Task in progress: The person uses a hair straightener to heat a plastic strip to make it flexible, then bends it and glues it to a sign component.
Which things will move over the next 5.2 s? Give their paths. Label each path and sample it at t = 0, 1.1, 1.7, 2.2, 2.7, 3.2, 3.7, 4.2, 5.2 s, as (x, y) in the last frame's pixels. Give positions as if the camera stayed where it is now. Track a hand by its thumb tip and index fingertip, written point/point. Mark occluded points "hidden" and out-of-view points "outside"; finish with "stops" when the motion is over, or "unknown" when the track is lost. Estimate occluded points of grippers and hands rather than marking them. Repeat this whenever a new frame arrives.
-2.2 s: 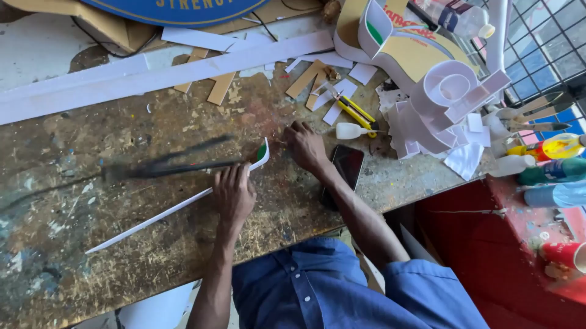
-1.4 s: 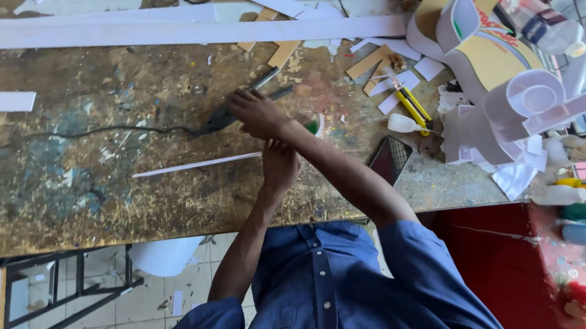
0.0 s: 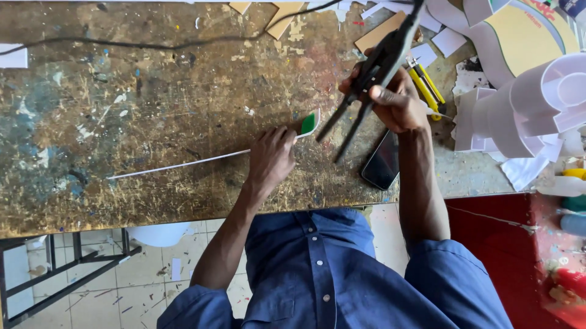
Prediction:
black hair straightener: (377, 71) (336, 112) (329, 106) (312, 86) (309, 88) (306, 90) (296, 74) (294, 69) (288, 73)
white plastic strip with green leaf piece: (215, 158) (222, 161) (219, 155) (217, 149) (212, 138) (212, 135) (214, 141) (214, 143) (217, 160)
left hand: (287, 146)/(293, 133) (292, 141)/(296, 138) (293, 131)/(295, 136) (293, 123)/(298, 119) (286, 115)/(292, 88) (284, 112)/(291, 83) (296, 116)/(290, 90) (295, 119)/(291, 89) (307, 135)/(310, 105)
right hand: (373, 94)/(364, 59) (319, 155)/(332, 119) (316, 152)/(330, 111) (319, 141)/(318, 95) (317, 144)/(315, 99) (311, 142)/(313, 100) (303, 122)/(311, 88) (304, 108)/(313, 84) (296, 113)/(308, 91)

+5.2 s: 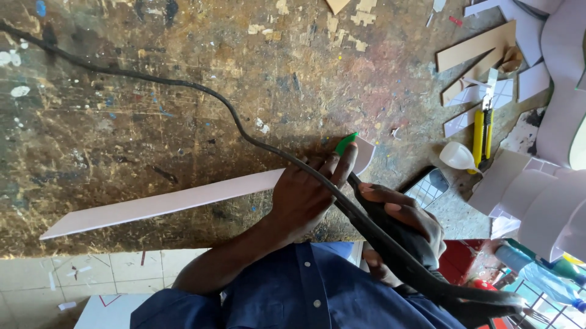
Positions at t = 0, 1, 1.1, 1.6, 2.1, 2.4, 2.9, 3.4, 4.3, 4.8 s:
black hair straightener: (407, 245) (402, 247) (396, 242) (386, 235) (387, 224) (388, 228) (391, 240) (393, 233) (394, 243) (398, 241)
white plastic strip with green leaf piece: (203, 195) (199, 174) (203, 174) (199, 181) (202, 192) (201, 184) (201, 155) (199, 139) (204, 138) (195, 101)
left hand: (332, 175)/(352, 147) (329, 179)/(340, 156) (324, 177)/(338, 156) (315, 176)/(329, 157) (333, 180)/(346, 145) (326, 173)/(346, 138) (327, 155)/(341, 118) (332, 167)/(347, 140) (338, 179)/(341, 162) (316, 141)/(323, 134)
right hand: (375, 259)/(392, 204) (359, 261)/(379, 232) (363, 257)/(380, 217) (370, 260)/(375, 204) (372, 249)/(372, 201) (372, 256)/(374, 202) (375, 264)/(372, 214) (379, 257)/(372, 200) (384, 266)/(376, 206) (382, 264)/(376, 202)

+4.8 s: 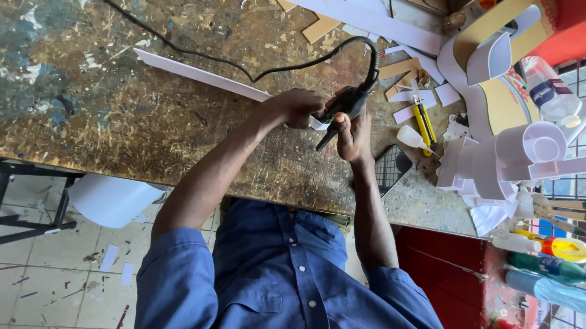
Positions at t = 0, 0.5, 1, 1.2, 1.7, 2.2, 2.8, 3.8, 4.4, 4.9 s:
black hair straightener: (348, 103) (349, 104) (347, 100) (347, 101) (345, 104) (348, 100) (359, 96) (393, 103) stops
white plastic strip with green leaf piece: (229, 85) (234, 85) (234, 79) (237, 76) (242, 71) (245, 69) (245, 74) (257, 90) (268, 79) (262, 86)
left hand: (305, 122)/(310, 120) (317, 129)/(317, 112) (318, 127)/(310, 118) (318, 128)/(311, 119) (321, 129)/(314, 121) (323, 129)/(311, 121) (309, 129)/(312, 121) (309, 139)/(326, 136) (311, 133)/(323, 134) (318, 139)/(328, 133)
right hand: (340, 117)/(335, 93) (338, 117)/(336, 93) (340, 114)/(336, 92) (338, 115)/(335, 94) (336, 117)/(332, 97) (341, 115)/(335, 94) (348, 98)/(344, 87) (336, 122)/(331, 114) (337, 125)/(328, 118) (334, 127)/(325, 123)

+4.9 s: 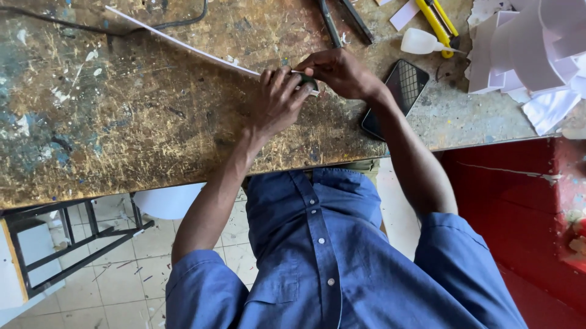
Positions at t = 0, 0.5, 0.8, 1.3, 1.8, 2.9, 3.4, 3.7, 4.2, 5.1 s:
black hair straightener: (342, 16) (342, 16) (342, 16) (342, 16) (342, 16) (342, 16) (342, 16) (332, 9) outside (292, 24)
white plastic strip with green leaf piece: (211, 57) (213, 75) (216, 81) (211, 83) (208, 107) (214, 136) stops
left hand: (303, 89)/(309, 79) (300, 92)/(314, 72) (302, 89)/(310, 68) (294, 99)/(305, 80) (292, 106)/(301, 86) (289, 114)/(299, 95) (289, 112)/(300, 93) (286, 111)/(301, 97) (289, 113)/(302, 95) (310, 109)/(301, 77)
right hand: (304, 74)/(293, 72) (329, 92)/(321, 76) (326, 90)/(320, 71) (321, 84)/(300, 70) (317, 85)/(302, 71) (316, 91)/(305, 70) (329, 69)/(314, 65) unknown

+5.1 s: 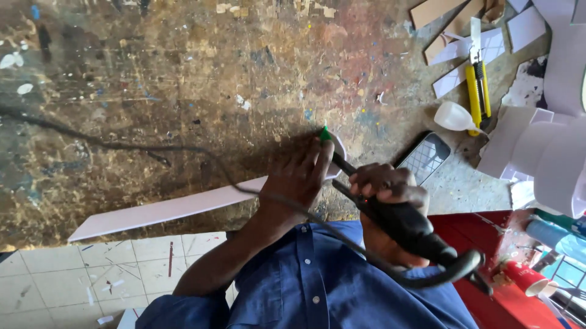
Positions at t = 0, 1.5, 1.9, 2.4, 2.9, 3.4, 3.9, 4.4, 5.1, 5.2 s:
black hair straightener: (396, 218) (382, 227) (381, 227) (387, 221) (381, 212) (385, 202) (384, 202) (422, 204) (368, 123) (368, 123)
white plastic strip with green leaf piece: (206, 200) (206, 199) (204, 192) (203, 178) (199, 173) (186, 150) (190, 147) (193, 148) (196, 143) (207, 146)
left hand: (328, 174)/(328, 143) (322, 180)/(331, 159) (325, 176)/(331, 157) (327, 173)/(331, 153) (330, 168)/(324, 166) (326, 169)/(321, 169) (324, 165)/(325, 158) (294, 151)/(323, 143) (301, 146)/(318, 141) (309, 144)/(318, 142)
right hand: (424, 261)/(383, 200) (408, 277)/(372, 206) (410, 275)/(370, 204) (405, 263)/(366, 197) (405, 257)/(363, 194) (408, 256)/(364, 188) (407, 267)/(366, 192) (465, 294)/(411, 211) (358, 156)/(357, 140) (351, 166)/(352, 144)

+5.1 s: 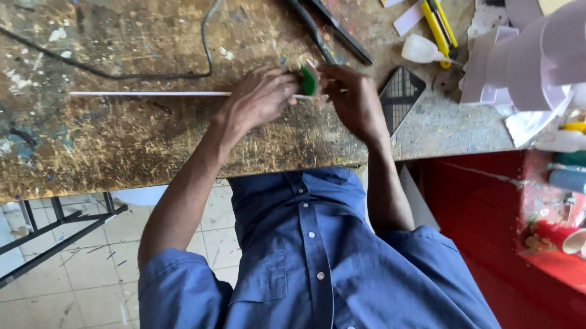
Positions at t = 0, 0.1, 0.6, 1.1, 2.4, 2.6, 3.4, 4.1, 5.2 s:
white plastic strip with green leaf piece: (192, 93) (197, 84) (203, 77) (203, 76) (205, 72) (204, 73) (204, 71) (208, 73) (198, 73)
small white glue bottle: (421, 50) (421, 50) (421, 50) (421, 50) (421, 50) (421, 50) (421, 50) (417, 48) (336, 65)
left hand: (284, 95)/(299, 89) (291, 93)/(299, 90) (299, 84)/(306, 76) (298, 86)/(311, 72) (302, 81)/(313, 70) (303, 84)/(312, 70) (304, 84)/(313, 71) (300, 86)/(309, 72) (301, 85)/(306, 87)
right hand: (324, 77)/(320, 61) (321, 89)/(317, 66) (326, 86)/(315, 69) (330, 85)/(313, 69) (318, 92)/(324, 66) (322, 87)/(326, 64) (432, 71)/(434, 50) (412, 60)/(419, 30) (324, 68)/(326, 44)

